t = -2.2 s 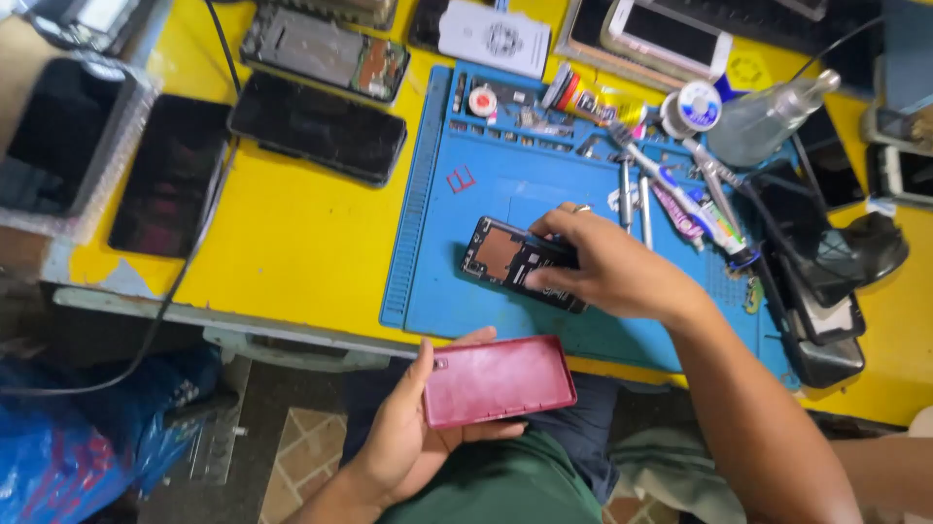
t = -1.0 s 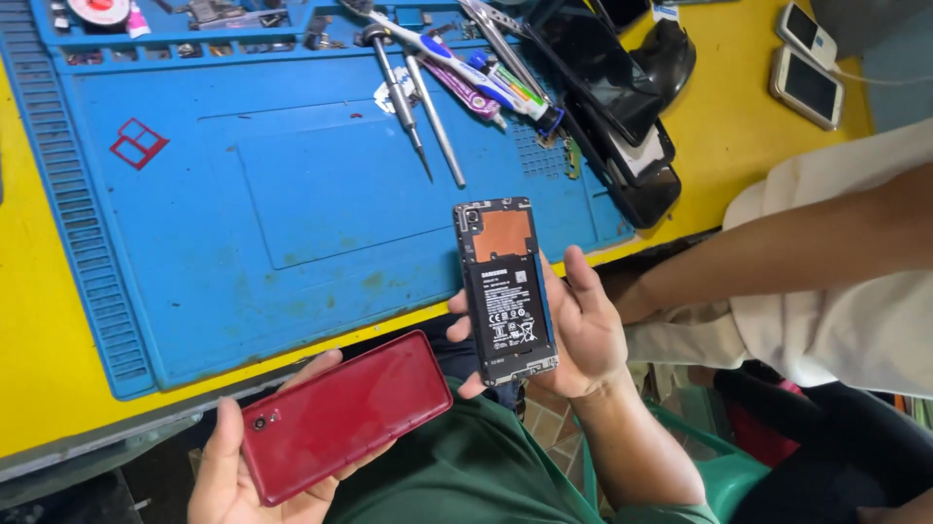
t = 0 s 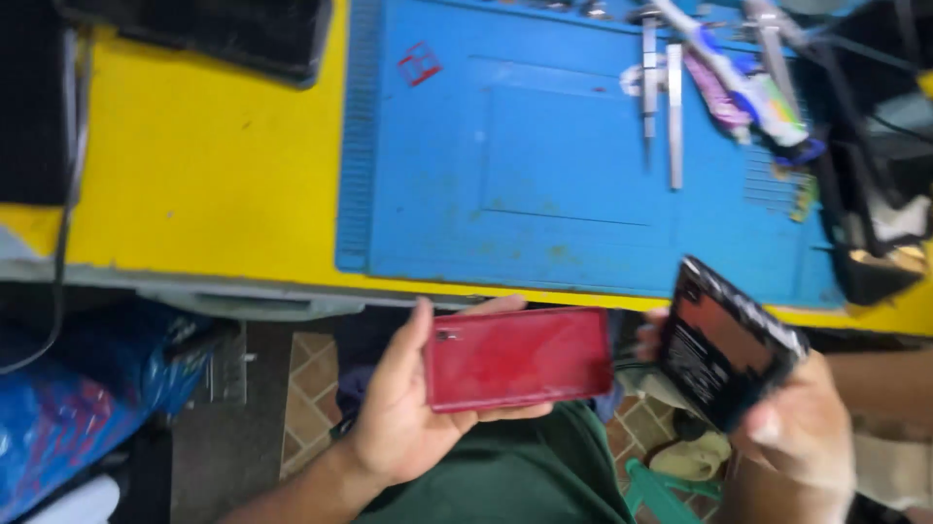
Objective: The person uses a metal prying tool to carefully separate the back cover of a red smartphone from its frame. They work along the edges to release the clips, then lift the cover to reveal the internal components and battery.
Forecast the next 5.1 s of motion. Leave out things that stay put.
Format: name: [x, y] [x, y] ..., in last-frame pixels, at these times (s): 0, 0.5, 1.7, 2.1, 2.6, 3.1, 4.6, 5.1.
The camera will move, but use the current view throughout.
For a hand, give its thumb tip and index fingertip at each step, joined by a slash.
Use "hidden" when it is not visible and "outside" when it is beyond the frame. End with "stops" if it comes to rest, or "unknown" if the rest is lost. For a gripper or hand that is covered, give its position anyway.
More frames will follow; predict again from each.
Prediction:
red phone back cover: [518, 358] [462, 382] [547, 284] [576, 228] [573, 236] [570, 249] [616, 200] [616, 201]
opened black Samsung phone body: [725, 346] [546, 375] [647, 23] outside outside outside hidden hidden
silver metal prying knife: [675, 116] [675, 116] [675, 116] [675, 116] [675, 116] [675, 116] [614, 270] [610, 269]
left hand: [420, 302]/[520, 304] [436, 311]/[534, 315] [495, 239]/[526, 234] [534, 205]/[555, 185] [507, 299]/[527, 186] [516, 307]/[525, 208] [539, 256]/[552, 182] [541, 255]/[551, 185]
right hand: [750, 417]/[689, 299] [561, 429]/[528, 367] [626, 98]/[655, 15] outside outside [662, 105]/[677, 91] [580, 255]/[572, 236] [582, 252]/[573, 233]

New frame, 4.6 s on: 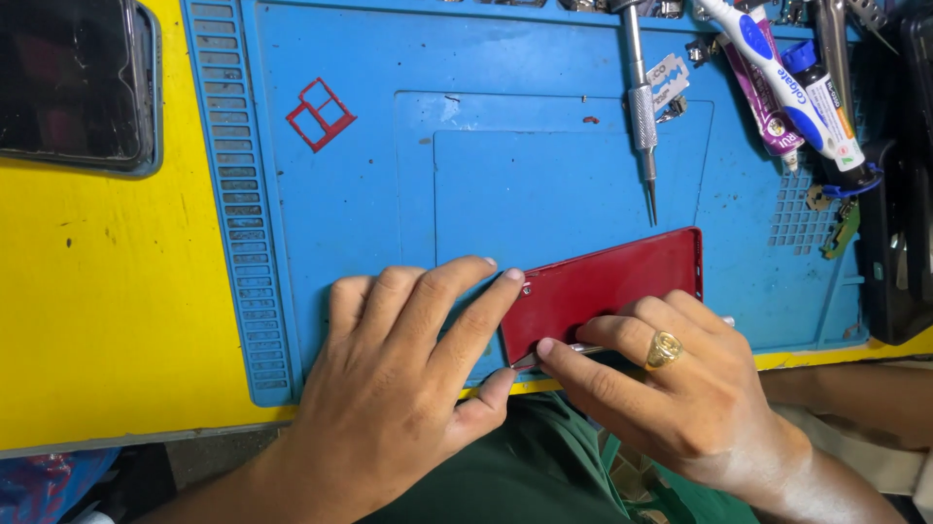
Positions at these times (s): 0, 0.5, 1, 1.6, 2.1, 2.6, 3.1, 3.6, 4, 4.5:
red phone back cover: [602, 297] [602, 292] [603, 292] [602, 293] [602, 294] [603, 297] [601, 286] [593, 279] stops
silver metal prying knife: [601, 348] [597, 341] [625, 340] [623, 344] [626, 341] [624, 345] [608, 329] [593, 316] [583, 311] [582, 319]
left hand: [507, 364]/[515, 282] [509, 360]/[515, 279] [508, 355]/[514, 284] [511, 360]/[512, 282] [510, 368]/[513, 283] [520, 376]/[510, 280] [513, 390]/[508, 276] [509, 383]/[503, 279] [506, 387]/[498, 275] [500, 381]/[502, 283]
right hand: [559, 368]/[547, 346] [561, 361]/[548, 342] [562, 363]/[547, 339] [560, 366]/[546, 341] [558, 359]/[547, 333] [552, 363]/[547, 336] [561, 321]/[545, 295] [548, 307]/[536, 284] [550, 302]/[529, 281] [542, 309]/[525, 294]

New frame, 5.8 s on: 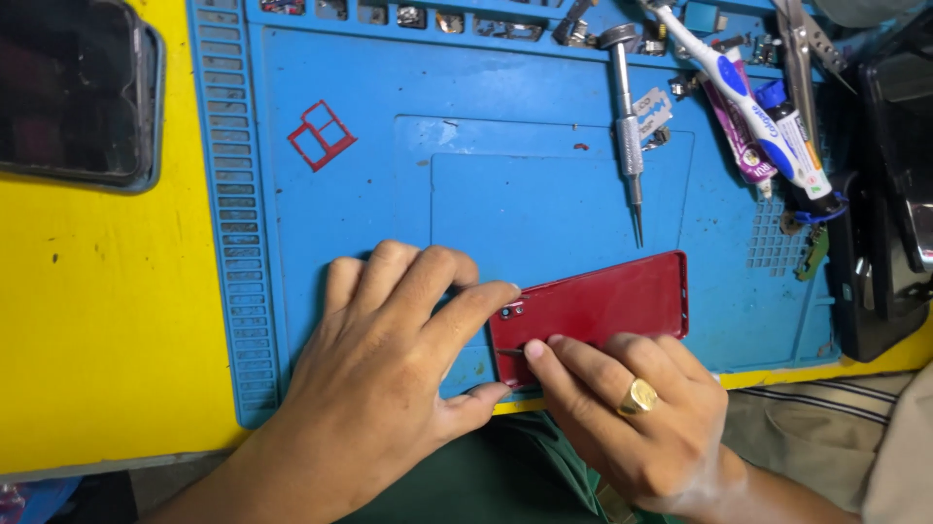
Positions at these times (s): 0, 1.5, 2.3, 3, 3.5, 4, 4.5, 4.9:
silver metal prying knife: [606, 364] [634, 381] [620, 374] [610, 367] [614, 364] [615, 366] [611, 358] [613, 359]
left hand: [502, 396]/[510, 299] [523, 340]/[508, 308] [517, 336]/[501, 304] [516, 332]/[496, 307] [519, 329]/[497, 310] [495, 391]/[510, 296] stops
right hand: [542, 370]/[536, 344] [555, 404]/[551, 369] [547, 391]/[542, 374] [544, 384]/[537, 364] [547, 387]/[537, 364] [551, 384]/[541, 360] [546, 373]/[540, 356] [549, 380]/[542, 357]

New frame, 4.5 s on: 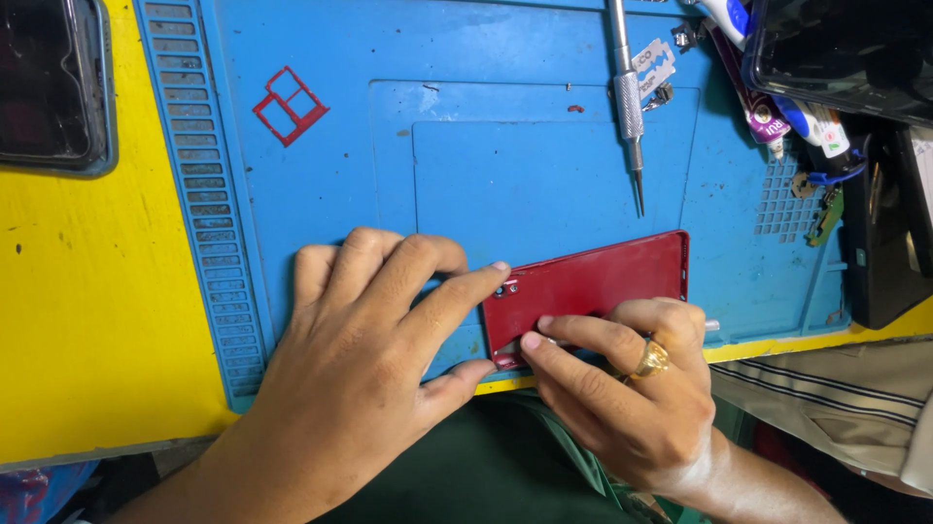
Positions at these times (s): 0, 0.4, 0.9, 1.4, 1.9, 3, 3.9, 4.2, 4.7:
red phone back cover: [586, 298] [588, 296] [588, 296] [588, 286] [587, 281] [591, 276] [596, 270] [598, 274] [614, 286]
silver metal prying knife: [605, 339] [606, 340] [605, 334] [602, 313] [604, 308] [604, 300] [609, 301] [623, 311] [658, 319]
left hand: [485, 371]/[496, 276] [491, 375]/[495, 278] [499, 378]/[494, 278] [501, 382]/[497, 279] [500, 382]/[499, 281] [501, 383]/[498, 286] [503, 387]/[502, 282] [509, 381]/[507, 284] [509, 332]/[483, 300]
right hand: [537, 355]/[530, 339] [540, 363]/[533, 339] [533, 355]/[529, 330] [531, 322]/[524, 308] [529, 317]/[522, 298] [531, 298]/[523, 284] [537, 293]/[527, 280] [556, 299]/[549, 285] [576, 312]/[585, 289]

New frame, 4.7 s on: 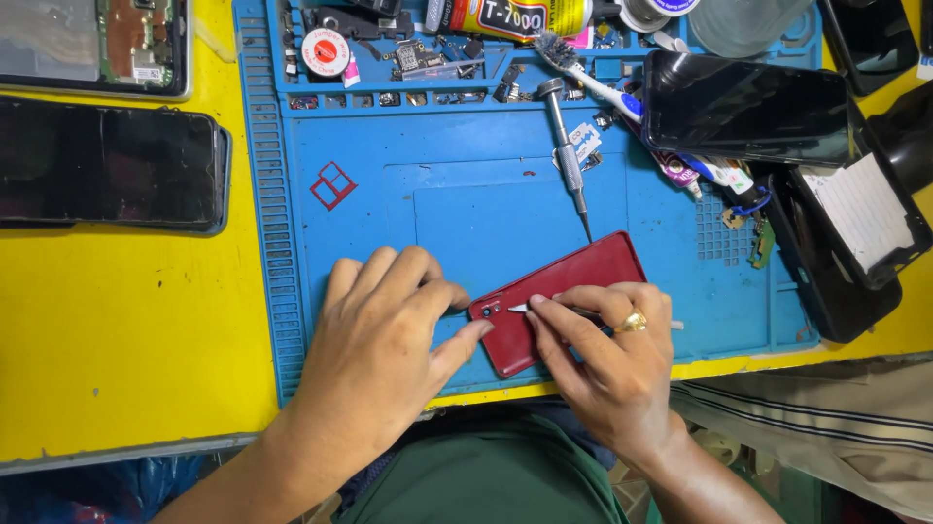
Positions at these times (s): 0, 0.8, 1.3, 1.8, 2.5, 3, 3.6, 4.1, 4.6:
red phone back cover: [558, 294] [560, 296] [552, 309] [550, 307] [545, 300] [551, 301] [543, 302] stops
silver metal prying knife: [593, 316] [595, 311] [635, 302] [628, 295] [592, 336] [558, 334] [550, 334] [548, 335] [550, 324]
left hand: [483, 335]/[460, 308] [419, 346]/[410, 308] [501, 365]/[494, 372] [481, 359]/[497, 362] [475, 339]/[478, 303] [490, 282]/[491, 272] [461, 308]/[490, 302] [474, 307]/[486, 303] [476, 310]/[491, 304]
right hand: [533, 316]/[534, 296] [539, 316]/[544, 297] [577, 292]/[582, 278] [575, 281]/[574, 272] [590, 347]/[533, 326] [542, 346]/[506, 333] [515, 352]/[499, 331] [515, 354]/[498, 331] [509, 345]/[496, 331]

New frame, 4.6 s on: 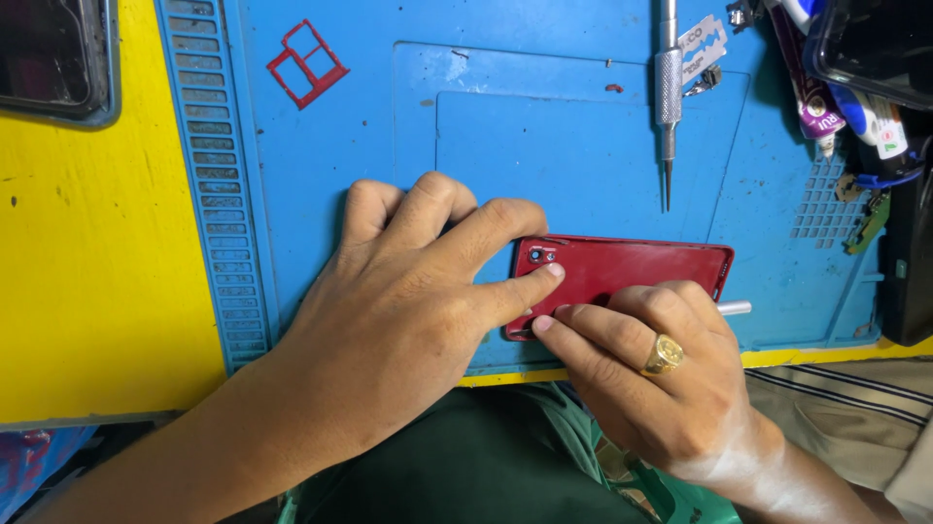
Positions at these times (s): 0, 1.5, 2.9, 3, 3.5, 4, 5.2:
silver metal prying knife: [630, 320] [662, 288] [767, 425] [774, 434] [657, 323] [653, 324] [646, 327]
left hand: [528, 289]/[548, 281] [511, 289]/[552, 284] [461, 288]/[546, 288] [466, 288]/[548, 286] [485, 295]/[550, 287] [492, 302]/[546, 283] [502, 305]/[540, 277]
right hand: [565, 339]/[548, 318] [608, 343]/[570, 299] unknown

